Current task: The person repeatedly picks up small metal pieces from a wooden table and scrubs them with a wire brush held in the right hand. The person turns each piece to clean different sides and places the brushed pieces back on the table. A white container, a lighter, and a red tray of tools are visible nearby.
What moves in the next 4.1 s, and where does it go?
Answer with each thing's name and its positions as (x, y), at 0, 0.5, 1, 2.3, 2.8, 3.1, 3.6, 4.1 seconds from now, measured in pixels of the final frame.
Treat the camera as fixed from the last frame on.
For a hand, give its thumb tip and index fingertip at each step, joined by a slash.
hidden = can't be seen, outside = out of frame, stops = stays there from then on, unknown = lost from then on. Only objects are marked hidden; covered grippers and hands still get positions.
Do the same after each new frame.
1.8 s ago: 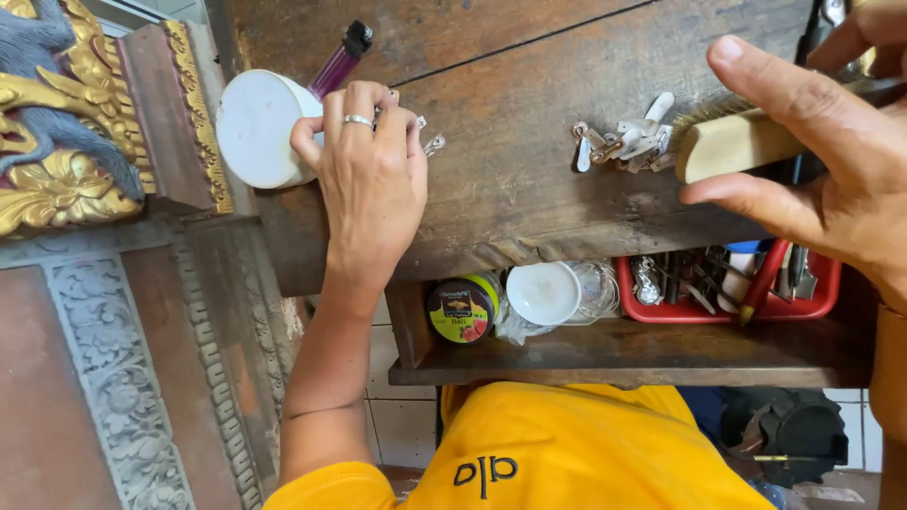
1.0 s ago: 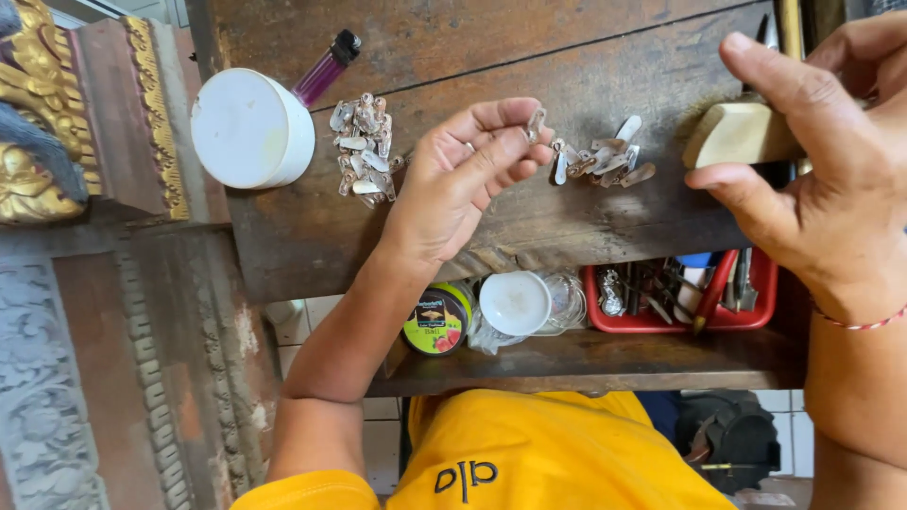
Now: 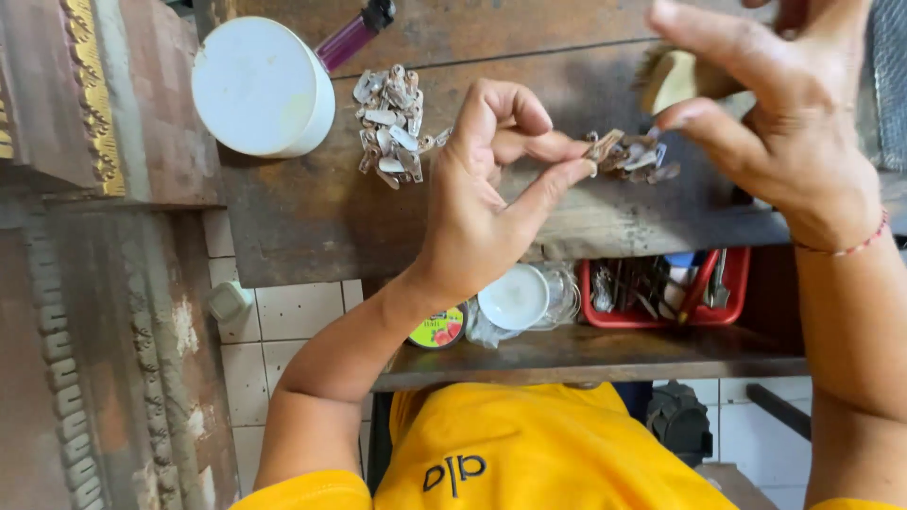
wooden-handled wire brush: (680, 81) (707, 216) (670, 233) (678, 192) (734, 135) (737, 131) (742, 123) (754, 131)
small metal piece: (604, 146) (620, 169) (618, 166) (628, 162) hidden hidden hidden hidden
small metal piece: (442, 137) (442, 137) (442, 137) (442, 137) (442, 137) (442, 137) (471, 138) (630, 160)
left hand: (590, 164)/(543, 135) (613, 191)/(581, 153) (605, 165)/(614, 171) (604, 173)/(632, 155) (487, 120)/(485, 96) (434, 125)/(449, 128) (491, 127)/(498, 122) (654, 158)/(638, 122)
right hand: (673, 151)/(650, 26) (631, 172)/(649, 156) (605, 284)/(616, 179) (650, 246)/(651, 153) (728, 172)/(728, 77) unknown

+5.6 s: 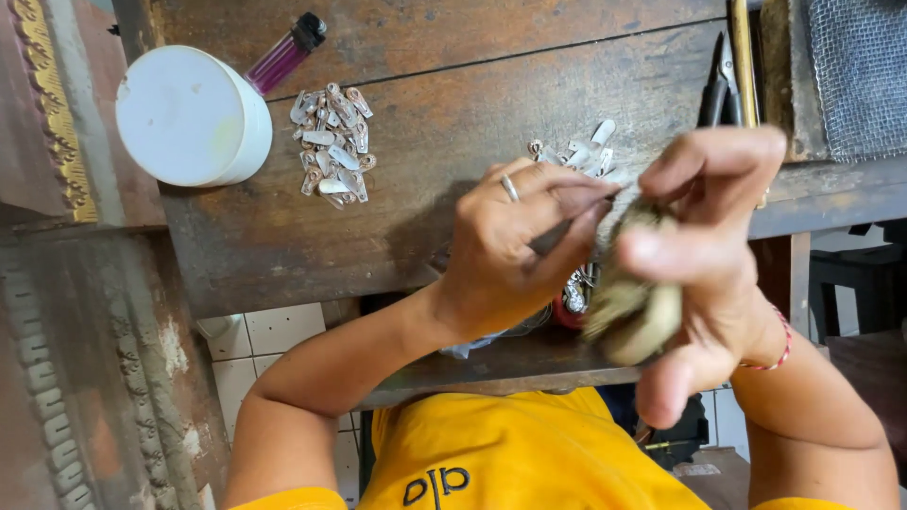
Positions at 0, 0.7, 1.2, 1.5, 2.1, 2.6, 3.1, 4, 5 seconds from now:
wooden-handled wire brush: (633, 295) (710, 119) (697, 147) (690, 162) (681, 183) (670, 256) (754, 121) (680, 177) (660, 155)
small metal piece: hidden hidden hidden hidden (415, 177) (643, 198) (568, 162) (565, 140) hidden
left hand: (602, 211)/(616, 204) (597, 190)/(612, 181) (436, 171)/(434, 149) (369, 199)/(356, 184) (395, 178)/(410, 181) (623, 198)/(635, 199) (551, 149)/(548, 172) (563, 168)/(574, 141) (343, 169)/(366, 141)
right hand: (658, 423)/(632, 238) (717, 162)/(735, 35) unknown

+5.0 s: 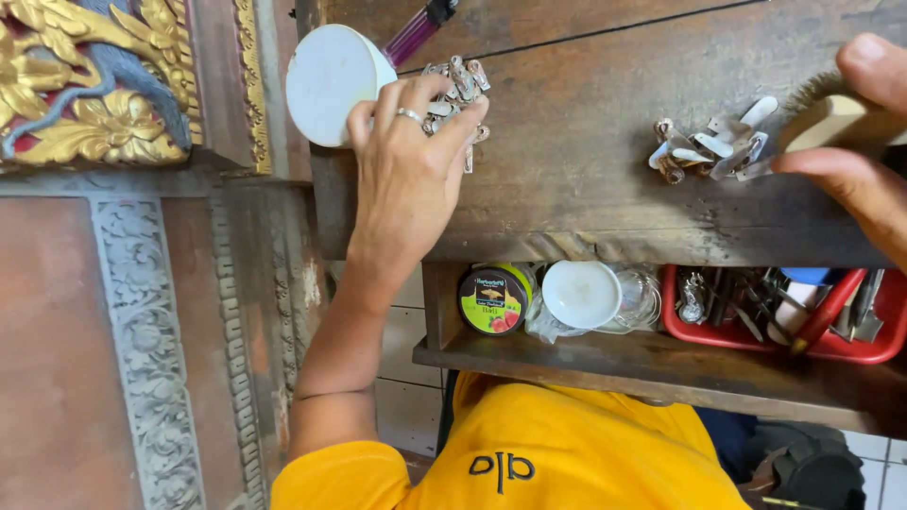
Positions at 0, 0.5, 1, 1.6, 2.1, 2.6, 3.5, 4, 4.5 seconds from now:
wooden-handled wire brush: (839, 124) (831, 114) (815, 176) outside outside (885, 123) (883, 114) (893, 128) (903, 142)
small metal piece: hidden hidden (638, 143) (734, 185) (756, 156) (752, 165) hidden hidden hidden
left hand: (457, 131)/(481, 103) (474, 134)/(485, 135) (632, 147)/(638, 134) (723, 164)/(735, 170) (734, 194)/(757, 148) (734, 178)/(748, 172) (737, 166)/(774, 66) (466, 133)/(471, 115) (460, 110)/(461, 112)

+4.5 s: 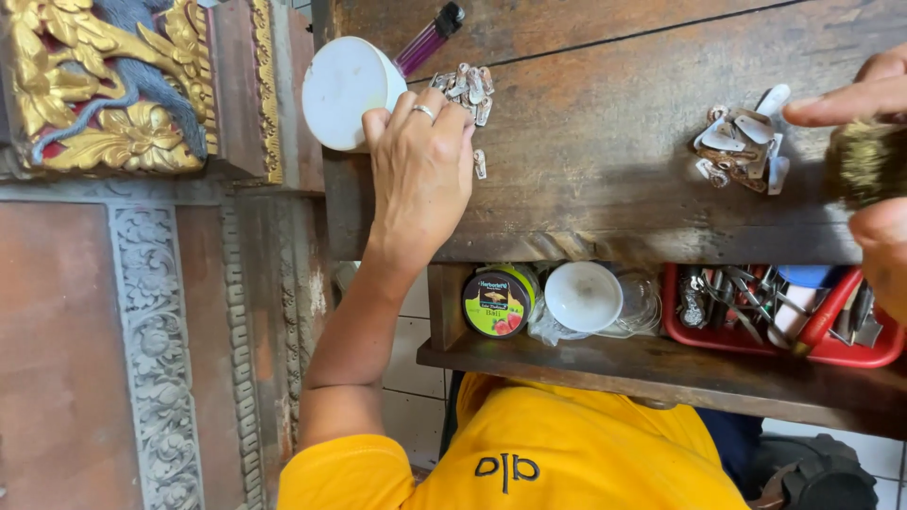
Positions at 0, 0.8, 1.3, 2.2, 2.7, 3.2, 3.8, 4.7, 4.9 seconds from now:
wooden-handled wire brush: (869, 160) outside outside outside (874, 157) outside outside (694, 232) (785, 159)
small metal piece: hidden (732, 183) (741, 165) (700, 120) hidden hidden hidden hidden hidden
small metal piece: hidden hidden hidden hidden hidden (518, 154) (702, 108) (708, 162) (692, 154)
left hand: (463, 128)/(464, 130) (715, 178)/(732, 172) (710, 190)/(725, 165) (687, 147)/(716, 128) (470, 169)/(482, 152) (508, 154)/(508, 151) (666, 120)/(688, 106) (679, 164)/(693, 161) (673, 158)/(685, 156)
right hand: (851, 206)/(800, 116) (859, 251)/outside (770, 160)/(828, 112) outside (888, 187)/(860, 185) outside outside (683, 274)/(651, 207) (699, 255)/(689, 197)

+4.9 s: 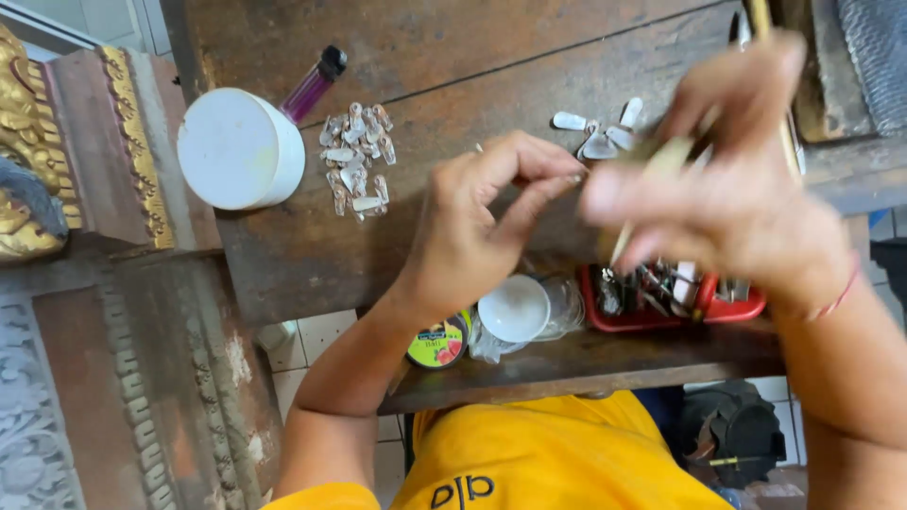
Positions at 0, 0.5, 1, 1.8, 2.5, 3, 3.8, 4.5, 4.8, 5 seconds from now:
wooden-handled wire brush: (655, 173) (626, 215) (705, 201) (635, 169) (776, 93) (739, 76) (638, 169) (596, 185) (607, 156) (575, 187)
small metal piece: (580, 177) (597, 163) (591, 159) (590, 188) hidden hidden hidden hidden hidden hidden
small metal piece: hidden hidden hidden hidden hidden hidden (418, 181) (499, 219) (498, 196) (507, 197)
left hand: (565, 184)/(574, 180) (564, 183)/(578, 173) (559, 163)/(569, 150) (584, 193)/(587, 201) (616, 206)/(561, 99) (546, 160)/(519, 78) (415, 191)/(420, 184) (492, 218)/(499, 216) (472, 195)/(496, 193) (489, 211)/(505, 194)
right hand: (605, 266)/(586, 217) (571, 262)/(578, 224) (615, 176)/(662, 113) (617, 246)/(582, 150) (738, 137)/(794, 16) (733, 114)/(732, 61) (610, 233)/(609, 123) (601, 230)/(583, 141) (619, 199)/(608, 95) (572, 242)/(559, 146)

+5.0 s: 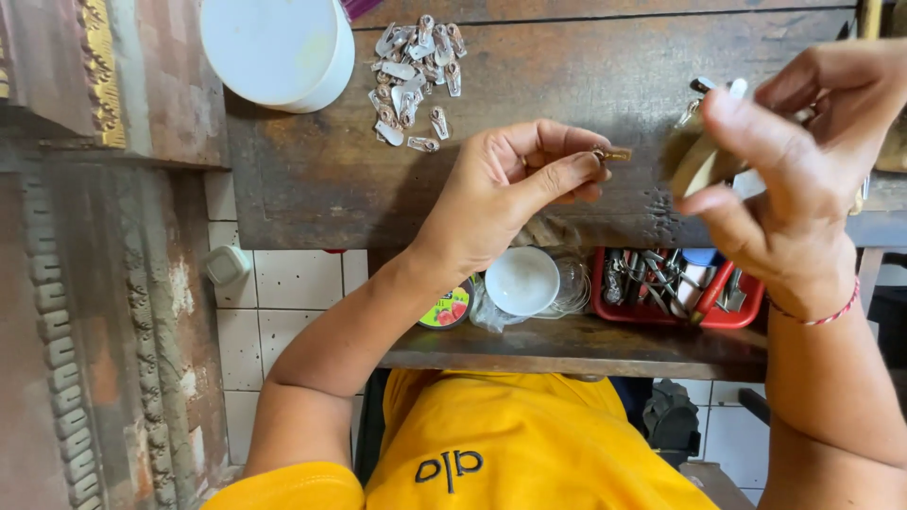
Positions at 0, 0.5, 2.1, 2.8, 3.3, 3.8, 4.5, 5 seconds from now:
wooden-handled wire brush: (704, 156) (670, 170) (826, 105) (720, 161) (820, 116) (695, 227) (766, 224) (731, 192)
small metal piece: (612, 154) (611, 182) hidden hidden hidden hidden hidden hidden
small metal piece: (439, 123) (439, 123) (439, 123) (437, 124) (622, 119) (663, 184) (674, 156) (668, 167)
left hand: (590, 166)/(606, 151) (608, 193)/(616, 191) (700, 139)/(738, 111) (450, 129)/(440, 113) (620, 115)/(627, 88) (657, 176)/(635, 151) (650, 168)/(660, 144) (661, 186)/(663, 185)
right hand: (680, 216)/(699, 108) (631, 254)/(613, 175) (807, 138)/(830, 63) (676, 216)/(708, 59) (725, 202)/outside (645, 293)/(634, 189) (689, 157)/(705, 133) (668, 262)/(683, 137)

